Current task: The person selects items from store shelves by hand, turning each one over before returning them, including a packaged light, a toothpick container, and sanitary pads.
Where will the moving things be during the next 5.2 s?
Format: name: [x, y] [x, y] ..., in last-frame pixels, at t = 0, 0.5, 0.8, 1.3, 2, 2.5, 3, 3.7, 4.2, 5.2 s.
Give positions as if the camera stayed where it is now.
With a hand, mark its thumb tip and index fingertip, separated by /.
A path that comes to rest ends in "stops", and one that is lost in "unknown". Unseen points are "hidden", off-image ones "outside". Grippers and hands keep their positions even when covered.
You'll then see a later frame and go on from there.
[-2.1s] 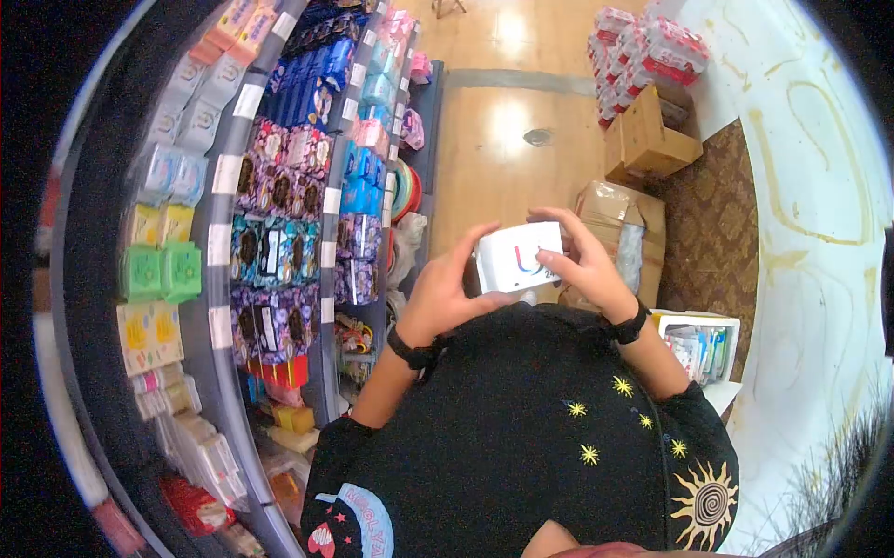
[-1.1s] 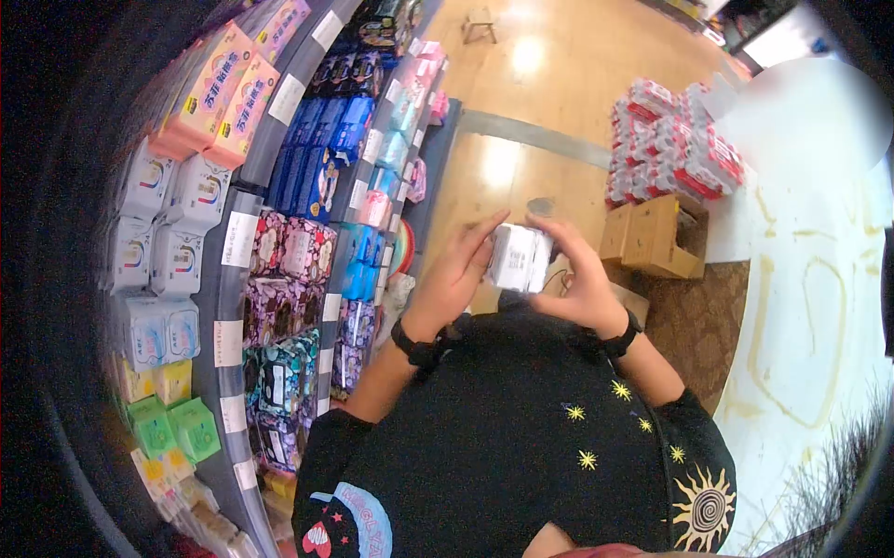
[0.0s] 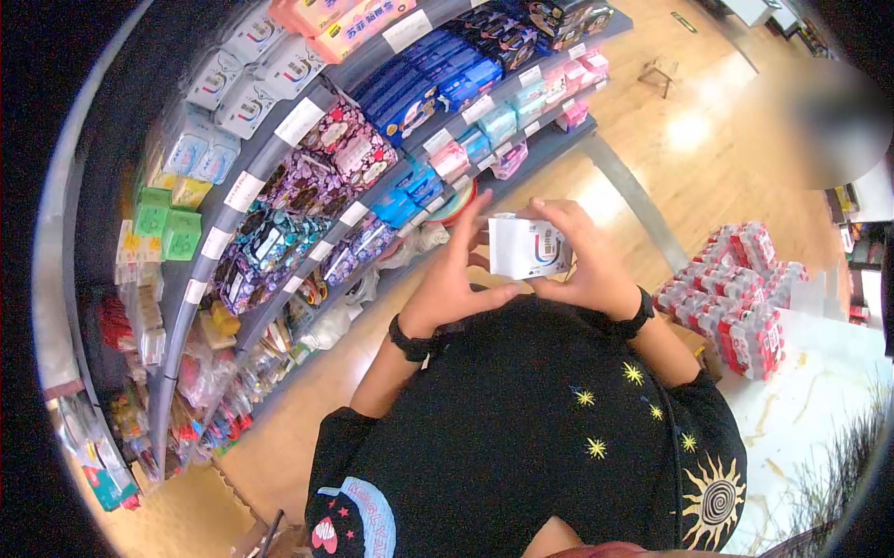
white sanitary pad pack with U logo: [528, 247] [564, 258] [505, 229] [254, 81] [220, 86] [214, 91] stops
left hand: [518, 287]/[492, 199] [523, 292]/[531, 230] [465, 264]/[469, 203] [344, 267]/[345, 252] [372, 365]/[375, 367] [366, 318]/[370, 313] [380, 363]/[385, 362] [399, 340]/[403, 330] [455, 370]/[458, 367] [467, 376]/[462, 369]
right hand: [537, 279]/[531, 202] [573, 285]/[584, 217] [505, 260]/[503, 200] [249, 110]/[211, 83] [211, 102]/[189, 80] [206, 112]/[183, 91] [450, 219]/[458, 219] [562, 244]/[565, 241] [571, 227]/[570, 226] [574, 226]/[574, 226]

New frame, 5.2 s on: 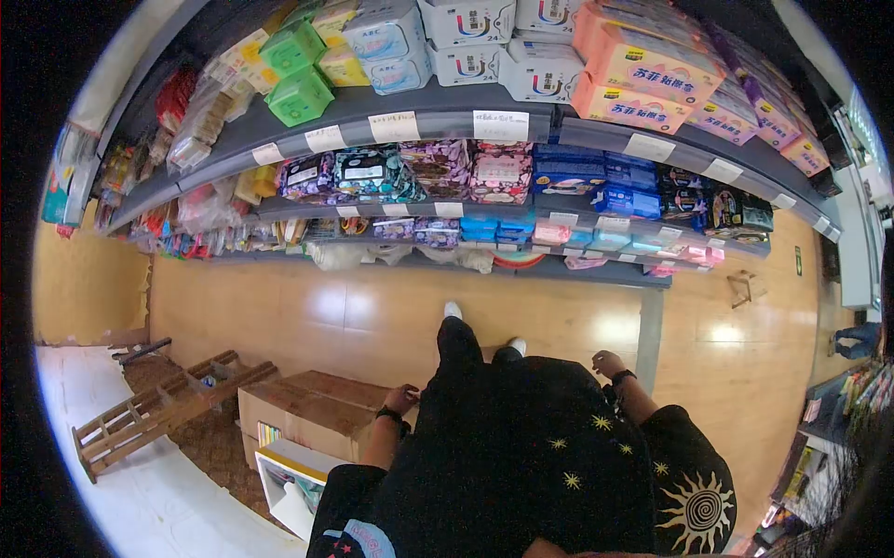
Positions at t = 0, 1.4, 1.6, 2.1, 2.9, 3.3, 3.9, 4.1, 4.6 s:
green sanitary pad pack: [292, 47] [292, 47] [292, 47] [292, 47] [292, 47] [292, 47] [295, 44] [289, 56] [195, 168]
left hand: [418, 397]/[417, 388] [420, 410]/[422, 398] [414, 400]/[416, 387] [397, 402]/[396, 392] [358, 378]/[362, 374] [351, 347]/[354, 340] [328, 328]/[330, 322] [313, 318]/[318, 314] [280, 282]/[283, 278]
right hand: [590, 360]/[590, 360] [587, 363]/[587, 367] [588, 363]/[584, 363] [556, 346]/[559, 343] [341, 257]/[334, 246] [261, 162]/[245, 144] [291, 67]/[278, 31] [284, 75]/[272, 53] [180, 198]/[184, 133]

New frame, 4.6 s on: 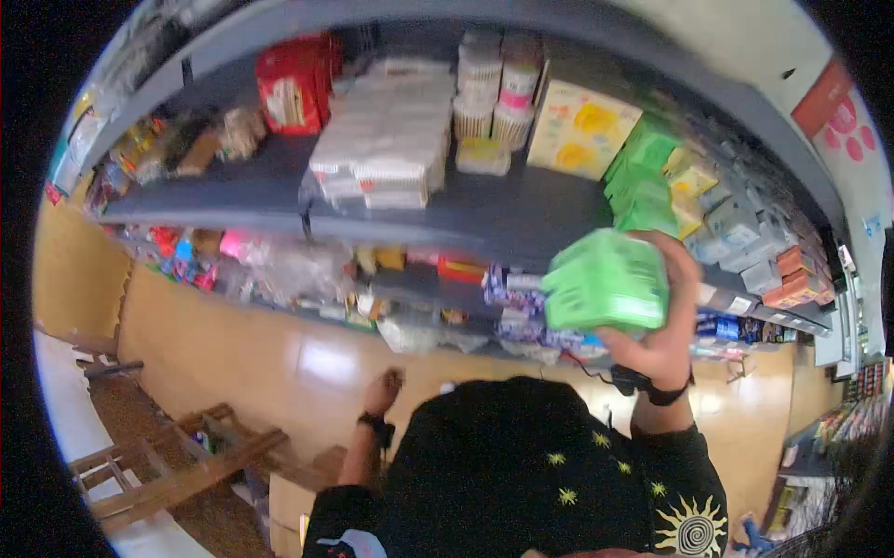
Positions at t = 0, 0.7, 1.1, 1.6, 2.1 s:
green sanitary pad pack: [606, 285] [443, 342] [446, 346] [450, 357] [446, 386]
left hand: [396, 378]/[397, 372] [421, 356]/[413, 328] [430, 352]/[424, 329] [443, 372]/[423, 342] [454, 420]/[414, 388]
right hand: [599, 334]/[648, 235] [461, 345]/[457, 302] [462, 343]/[458, 311] [467, 341]/[454, 318] [460, 387]/[433, 355]

